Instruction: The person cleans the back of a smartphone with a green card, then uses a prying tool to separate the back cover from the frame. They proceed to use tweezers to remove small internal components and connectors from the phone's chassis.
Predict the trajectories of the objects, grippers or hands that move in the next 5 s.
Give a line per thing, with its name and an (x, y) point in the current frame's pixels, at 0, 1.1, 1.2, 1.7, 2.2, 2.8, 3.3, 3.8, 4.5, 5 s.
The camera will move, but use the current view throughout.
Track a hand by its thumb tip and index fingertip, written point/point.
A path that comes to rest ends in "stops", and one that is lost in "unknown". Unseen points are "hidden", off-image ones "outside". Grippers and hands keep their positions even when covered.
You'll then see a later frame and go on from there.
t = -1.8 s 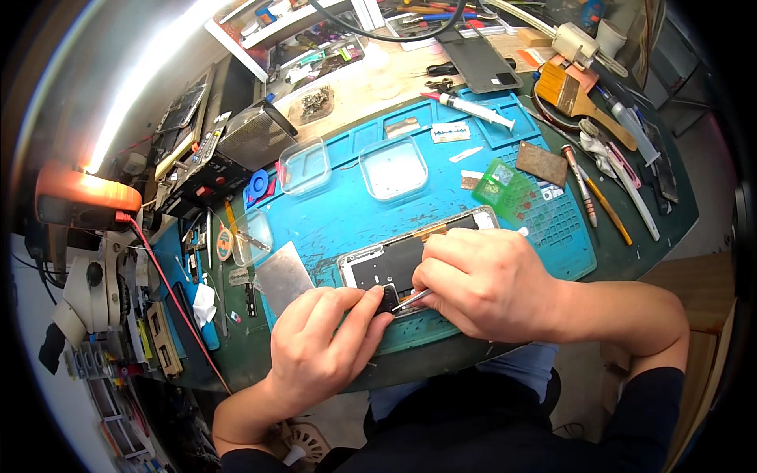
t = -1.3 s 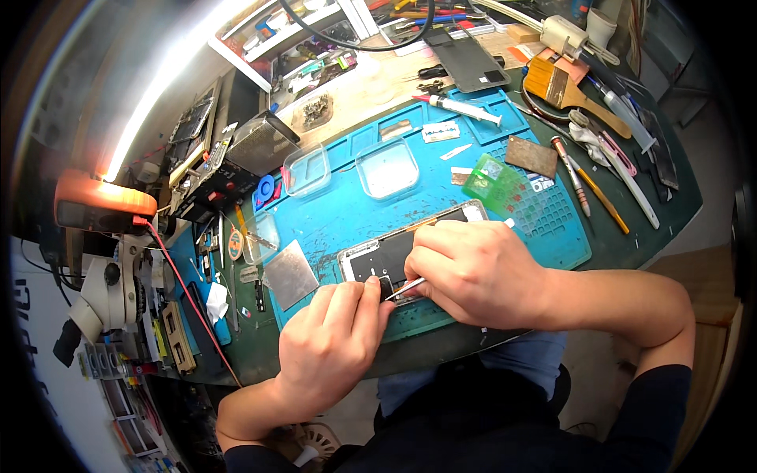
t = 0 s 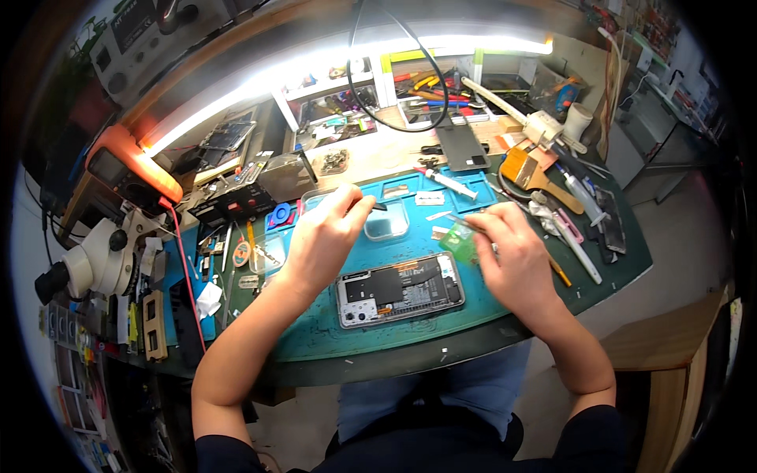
precision screwdriver: hidden (513, 227) (455, 257) (340, 287) (342, 279) (333, 287) (333, 279) (331, 279) (331, 279) (373, 212)
metal tweezers: (472, 227) hidden hidden (530, 260) stops
left hand: (354, 218)/(368, 200) (330, 237)/(338, 218) (331, 256)/(335, 246) (342, 309)/(352, 301) (342, 309)/(350, 299) (338, 303)/(347, 282) (358, 305)/(353, 235) (355, 304)/(353, 228) (361, 308)/(356, 258) (356, 267)/(349, 260)
right hand: (480, 240)/(477, 223) (512, 231)/(508, 208) (463, 248)/(458, 214) (351, 289)/(326, 268) (354, 281)/(328, 259) (348, 288)/(311, 265) (342, 288)/(310, 255) (350, 280)/(301, 250) (351, 280)/(305, 246) (397, 209)/(387, 148)

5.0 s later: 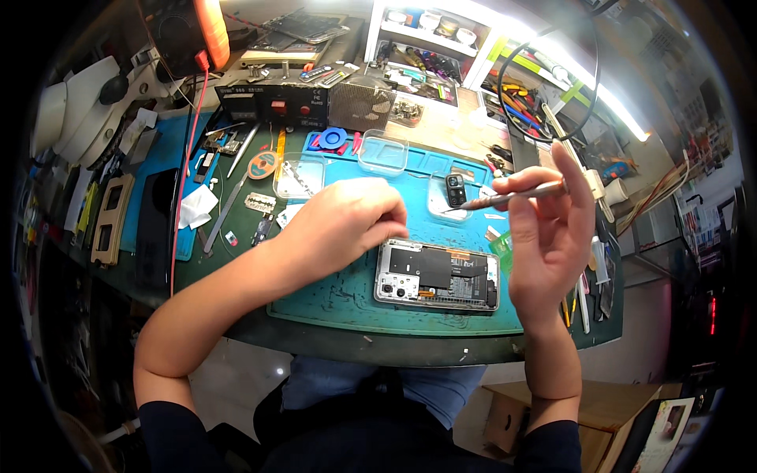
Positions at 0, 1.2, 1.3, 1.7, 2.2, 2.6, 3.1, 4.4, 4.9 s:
precision screwdriver: (511, 196) (413, 269) (413, 270) (408, 272) (406, 275) (398, 274) (403, 270) (409, 274) (413, 269)
left hand: (404, 234)/(399, 223) (369, 294)/(384, 286) (368, 294)/(383, 286) (368, 293)/(378, 287) (384, 288)/(414, 226) (399, 301)/(416, 234) (396, 296)/(419, 235) (424, 203)/(429, 195) (386, 277)/(409, 254)
right hand: (512, 202)/(544, 144) (416, 271)/(401, 221) (412, 274)/(397, 231) (406, 284)/(382, 246) (396, 293)/(374, 244) (406, 275)/(379, 230) (407, 279)/(381, 225) (428, 275)/(422, 221) (429, 270)/(413, 227)

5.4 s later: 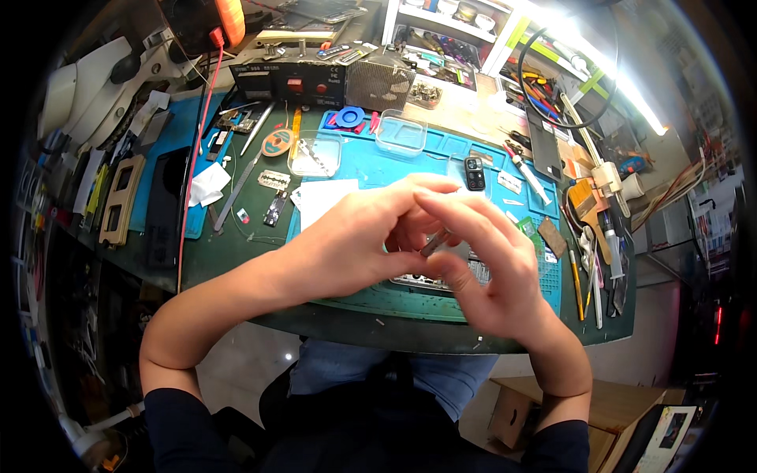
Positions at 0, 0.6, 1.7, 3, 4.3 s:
precision screwdriver: (434, 242) (435, 241) (450, 239) (438, 244) (474, 253)
left hand: (423, 267)/(452, 195) (428, 271)/(443, 218) (400, 247)/(405, 239) (419, 270)/(455, 207) (443, 180)/(450, 172)
right hand: (439, 246)/(414, 203) (438, 245)/(419, 189) (448, 243)/(442, 184) (441, 252)/(421, 200) (467, 259)/(475, 196)

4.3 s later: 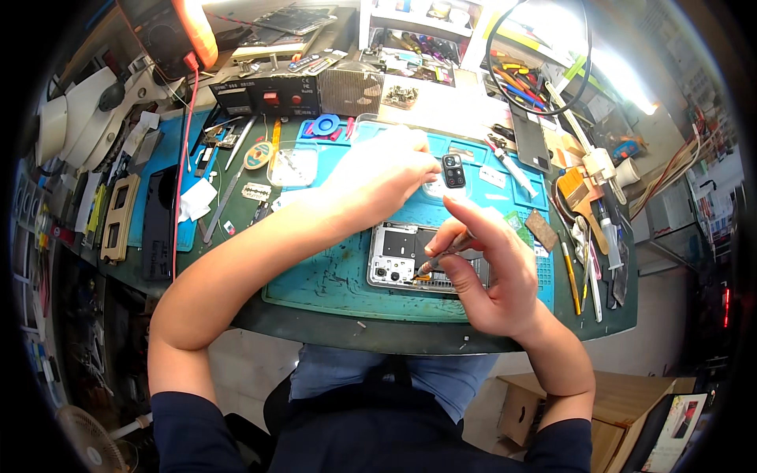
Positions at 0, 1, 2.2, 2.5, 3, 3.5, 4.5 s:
precision screwdriver: (448, 251) (432, 266) (438, 256) (435, 258) (458, 248) (455, 241) (419, 261)
left hand: (424, 180)/(432, 171) (411, 271)/(436, 238) (436, 292)/(460, 198) (437, 296)/(463, 201) (418, 288)/(411, 262) (430, 177)/(435, 168) (421, 283)/(445, 207)
right hand: (445, 257)/(442, 192) (424, 282)/(411, 242) (435, 270)/(417, 212) (430, 277)/(411, 215) (458, 254)/(463, 187) (451, 248)/(460, 180) (427, 265)/(402, 223)

